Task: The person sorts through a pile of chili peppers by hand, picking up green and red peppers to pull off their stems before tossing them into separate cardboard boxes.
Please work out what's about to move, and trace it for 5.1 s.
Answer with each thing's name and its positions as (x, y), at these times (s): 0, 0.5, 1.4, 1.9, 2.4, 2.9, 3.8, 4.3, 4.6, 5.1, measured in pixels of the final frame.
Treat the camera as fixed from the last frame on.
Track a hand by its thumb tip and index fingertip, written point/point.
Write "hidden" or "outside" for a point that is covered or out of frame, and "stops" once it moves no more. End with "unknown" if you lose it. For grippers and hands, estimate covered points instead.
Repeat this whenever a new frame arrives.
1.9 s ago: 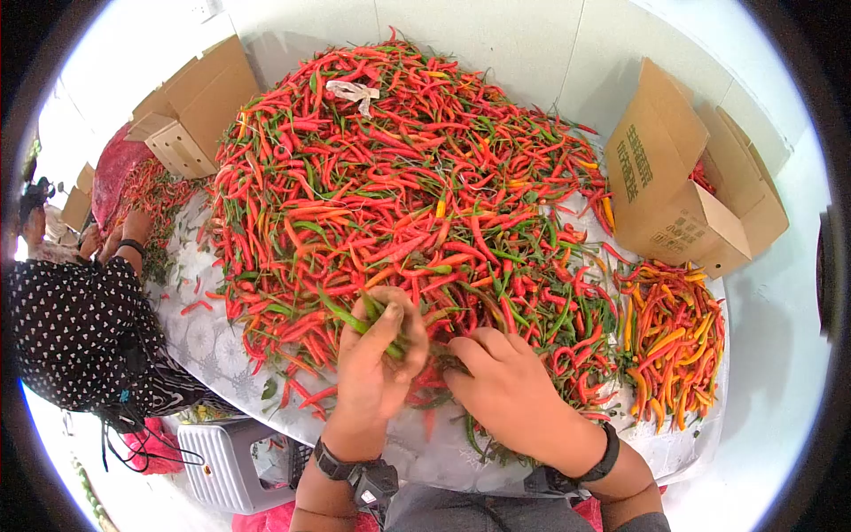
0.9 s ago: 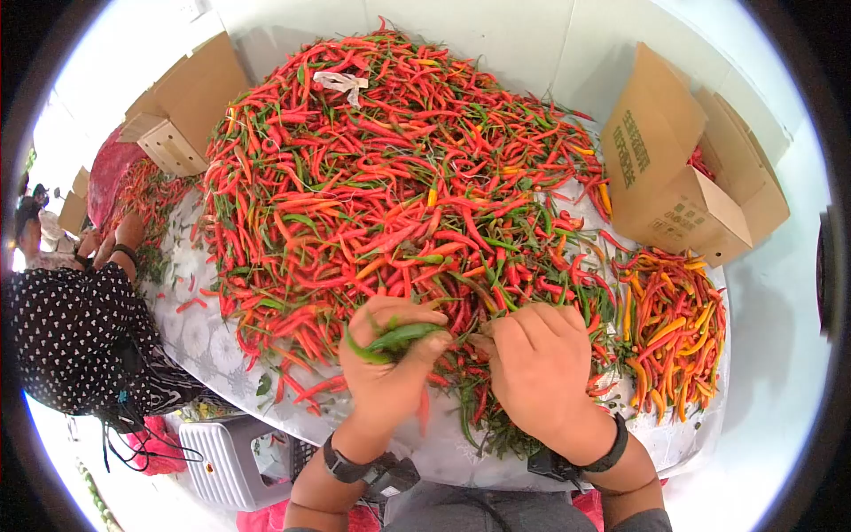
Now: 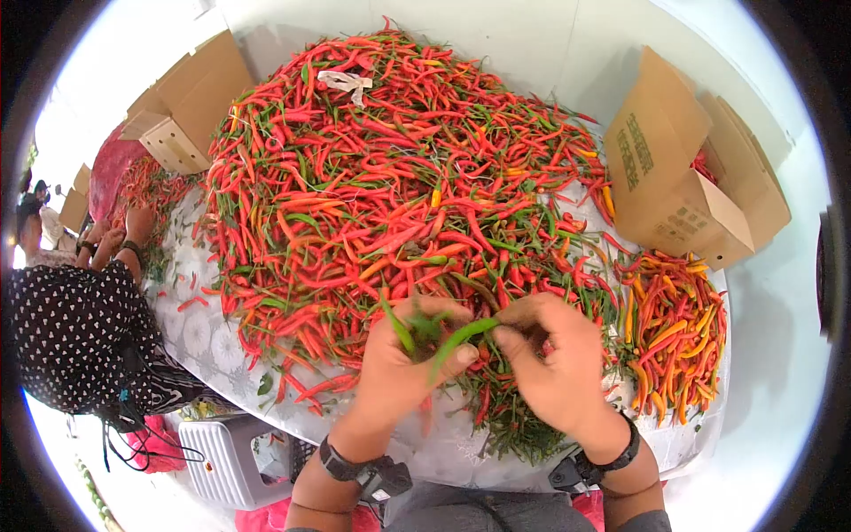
bunch of green chili peppers: (415, 332) (350, 301) (371, 312) (368, 308) (409, 343) (361, 320) (396, 349) (382, 323) (394, 317) (422, 331)
curved green chili pepper: (459, 339) (342, 284) hidden hidden hidden hidden hidden hidden hidden hidden
light green chili pepper: hidden hidden hidden hidden hidden hidden (517, 269) (517, 269) (501, 272) (511, 291)
left hand: (468, 336)/(456, 314) (377, 300)/(380, 295) (409, 306)/(404, 305) (406, 300)/(400, 299) (470, 364)/(463, 333) (392, 318)/(389, 306) (459, 348)/(444, 332) (381, 294)/(402, 300) (429, 334)/(433, 317) (468, 339)/(468, 318)
right hand: (505, 337)/(510, 323) (486, 371)/(482, 362) (554, 321)/(550, 306) (470, 387)/(465, 374) (482, 349)/(475, 347) (476, 370)/(483, 351) (461, 372)/(471, 353) (499, 306)/(509, 291) (504, 288)/(517, 273) (511, 326)/(522, 308)

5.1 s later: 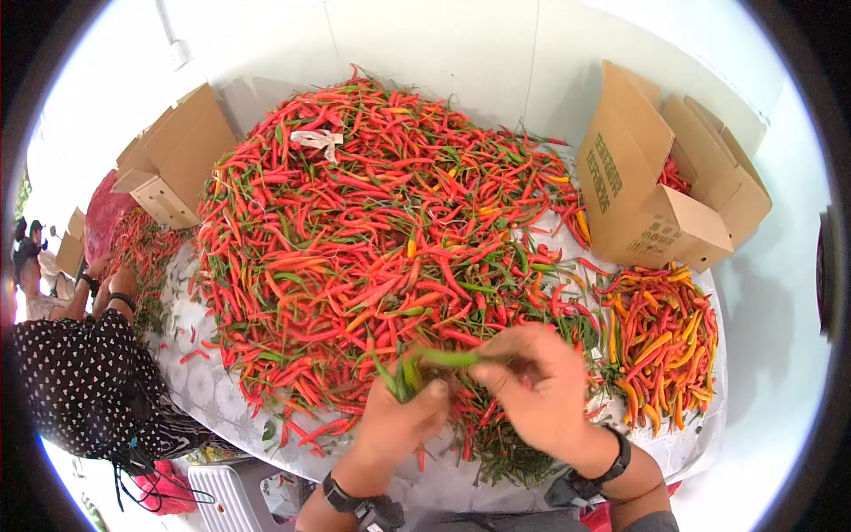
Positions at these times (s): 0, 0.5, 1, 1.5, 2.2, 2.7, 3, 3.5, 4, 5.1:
bunch of green chili peppers: (402, 379) (390, 374) (368, 367) (395, 393) (391, 383) (461, 378) (467, 378) (460, 364) (457, 382) (438, 360)
small red chili pepper: hidden hidden hidden (435, 382) (458, 380) hidden hidden hidden hidden hidden
slender green chili pepper: hidden hidden hidden hidden (547, 343) (508, 379) (496, 400) hidden hidden hidden
left hand: (444, 383)/(443, 364) (409, 384)/(418, 376) (398, 366)/(402, 357) (446, 394)/(442, 376) (435, 373)/(425, 353) (509, 372)/(502, 365) (495, 380)/(492, 376) (486, 367)/(483, 360) (499, 388)/(494, 371) (469, 367)/(469, 353)
right hand: (479, 370)/(487, 354) (447, 440)/(448, 427) (472, 386)/(483, 376) (467, 417)/(468, 402) (560, 317)/(564, 313) (513, 406)/(533, 397) (512, 436)/(525, 425) (572, 347)/(588, 344) (520, 391)/(516, 393) (575, 345)/(575, 330)

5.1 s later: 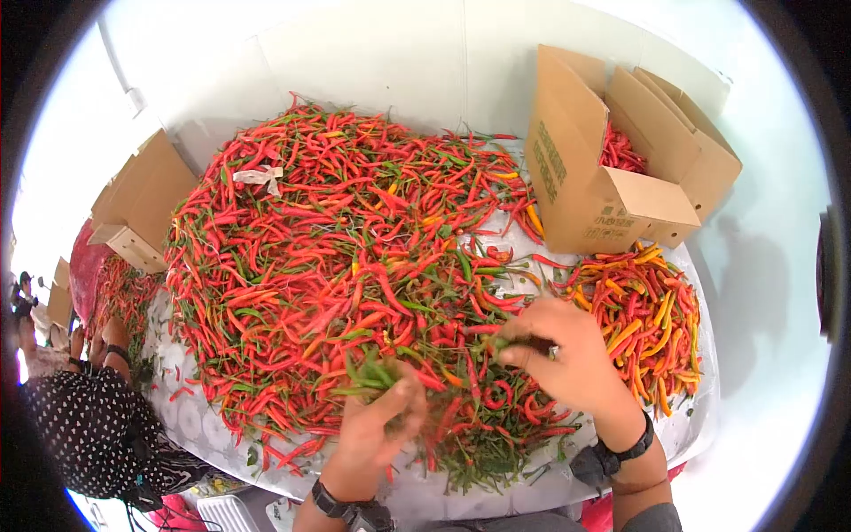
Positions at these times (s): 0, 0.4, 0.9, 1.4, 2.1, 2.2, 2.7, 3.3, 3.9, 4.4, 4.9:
bunch of green chili peppers: (371, 380) (384, 382) (387, 399) (393, 427) (363, 383) (365, 390) (361, 401) (330, 389) (353, 388) (322, 377) (332, 384)
orange chili pepper: hidden hidden hidden hidden hidden hidden (387, 395) (322, 358) hidden hidden hidden
green chili pepper: hidden hidden hidden hidden hidden hidden hidden hidden (478, 272) (478, 272) (485, 253)
left hand: (400, 385)/(403, 371) (424, 381)/(419, 374) (432, 400)/(425, 386) (427, 407)/(416, 405) (391, 390)/(389, 372) (397, 396)/(394, 374) (418, 398)/(400, 388) (343, 371)/(354, 368) (401, 398)/(389, 378) (339, 378)/(342, 361) (366, 389)/(363, 367)
right hand: (512, 353)/(509, 338) (466, 398)/(442, 375) (442, 417)/(460, 408) (442, 427)/(454, 416) (519, 311)/(523, 299) (515, 314)/(519, 304) (441, 409)/(441, 393) (465, 267)/(488, 271) (415, 418)/(425, 399) (461, 376)/(461, 364) (507, 267)/(510, 257)

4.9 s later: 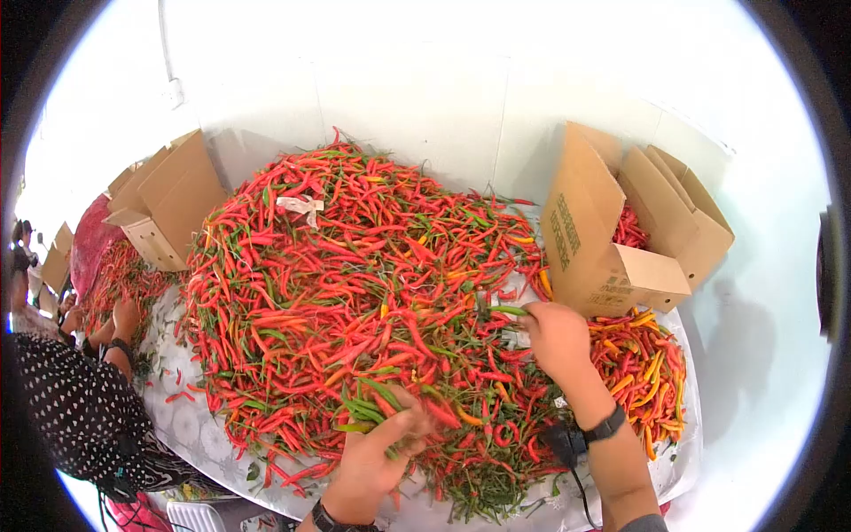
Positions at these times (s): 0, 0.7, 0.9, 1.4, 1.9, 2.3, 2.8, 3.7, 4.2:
bunch of green chili peppers: (371, 411) (335, 401) (336, 395) (359, 396) (350, 395) (337, 394) (361, 402) (318, 392) (320, 387)
green chili pepper: (508, 310) (342, 388) hidden hidden hidden hidden hidden hidden hidden
left hand: (404, 418)/(401, 398) (360, 398)/(352, 379) (376, 397)/(364, 380) (396, 407)/(386, 387) (370, 394)/(368, 379) (367, 400)/(354, 376) (395, 409)/(380, 380) (326, 396)/(322, 370) (331, 389)/(330, 368)
right hand: (524, 324)/(527, 315) (434, 406)/(445, 388) (451, 352)/(460, 342) (417, 409)/(433, 388) (430, 458)/(419, 434) (452, 316)/(459, 307) (409, 384)/(417, 360) (425, 340)/(424, 334) (439, 343)/(433, 331)

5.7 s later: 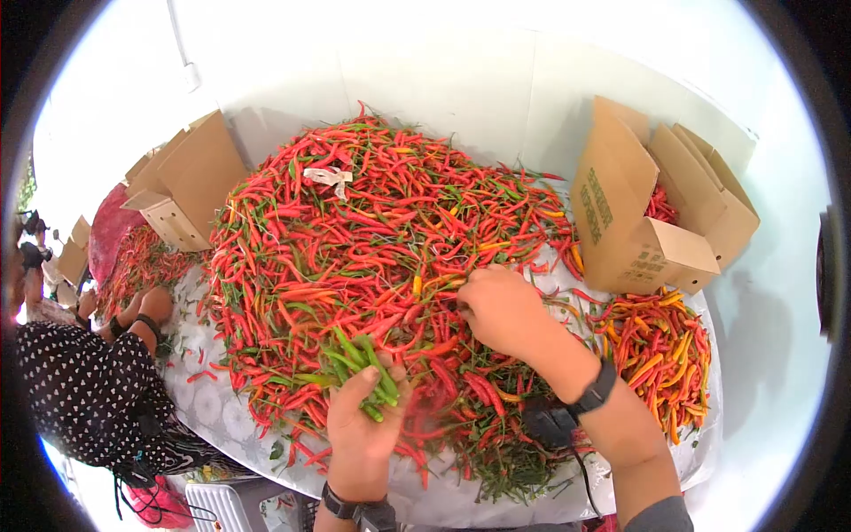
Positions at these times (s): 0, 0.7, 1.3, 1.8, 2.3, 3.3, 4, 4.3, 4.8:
bunch of green chili peppers: (358, 368) (378, 366) (402, 382) (410, 389) (396, 380) (402, 379) (329, 372) (349, 369) (402, 385)
long red chili pepper: hidden hidden (407, 376) (414, 379) (393, 365) (403, 372) (406, 375) stops
short green chili pepper: hidden hidden hidden hidden hidden (481, 377) (328, 350) hidden hidden
left hand: (368, 373)/(363, 341) (401, 383)/(395, 349) (448, 401)/(424, 362) (452, 397)/(417, 360) (431, 392)/(413, 356) (445, 388)/(416, 354) (356, 372)/(331, 341) (382, 369)/(362, 343) (451, 387)/(426, 366)
right hand: (470, 311)/(466, 301) (504, 356)/(493, 340) (463, 417)/(465, 395) (470, 399)/(472, 392) (494, 336)/(498, 323) (474, 348)/(476, 342) (435, 325)/(444, 316) (453, 359)/(463, 344) (466, 392)/(468, 383)

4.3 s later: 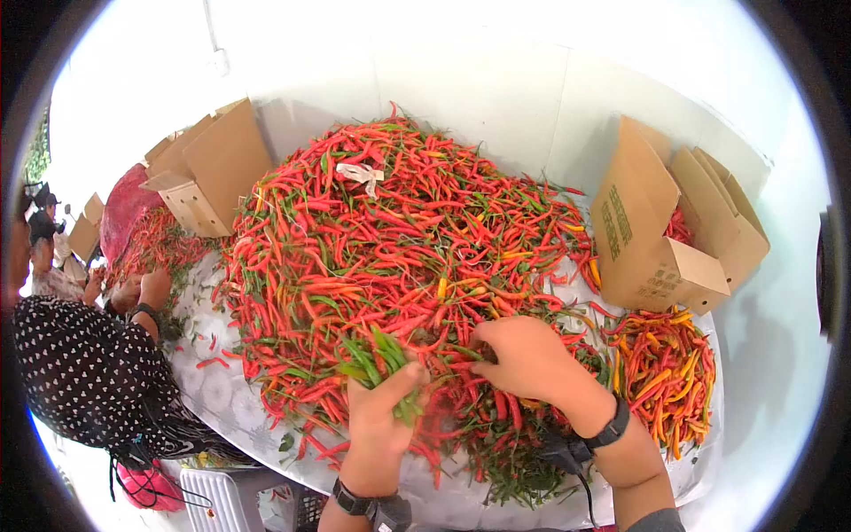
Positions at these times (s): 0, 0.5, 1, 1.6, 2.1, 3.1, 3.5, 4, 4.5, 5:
bunch of green chili peppers: (379, 364) (430, 383) (456, 400) (486, 403) (445, 375) (446, 379) (431, 374) (429, 372) (409, 370) (402, 367)
long red chili pepper: (437, 375) (439, 377) (462, 388) (552, 361) (581, 356) hidden hidden hidden hidden hidden
red chili pepper: hidden hidden hidden hidden hidden hidden hidden hidden (512, 405) (492, 388)
left hand: (414, 366)/(393, 340) (478, 388)/(454, 366) (498, 427)/(483, 390) (518, 433)/(507, 392) (456, 399)/(463, 361) (472, 384)/(469, 369) (461, 387)/(453, 362) (459, 383)/(449, 359) (434, 378)/(429, 351) (430, 376)/(425, 348)
right hand: (478, 362)/(488, 347) (492, 394)/(494, 384) (530, 375)/(524, 370) (573, 322)/(561, 327) (620, 358)/(618, 343) (544, 393)/(543, 375) (521, 427)/(515, 416) (513, 440)/(501, 428) (663, 379)/(665, 364) (524, 415)/(528, 400)

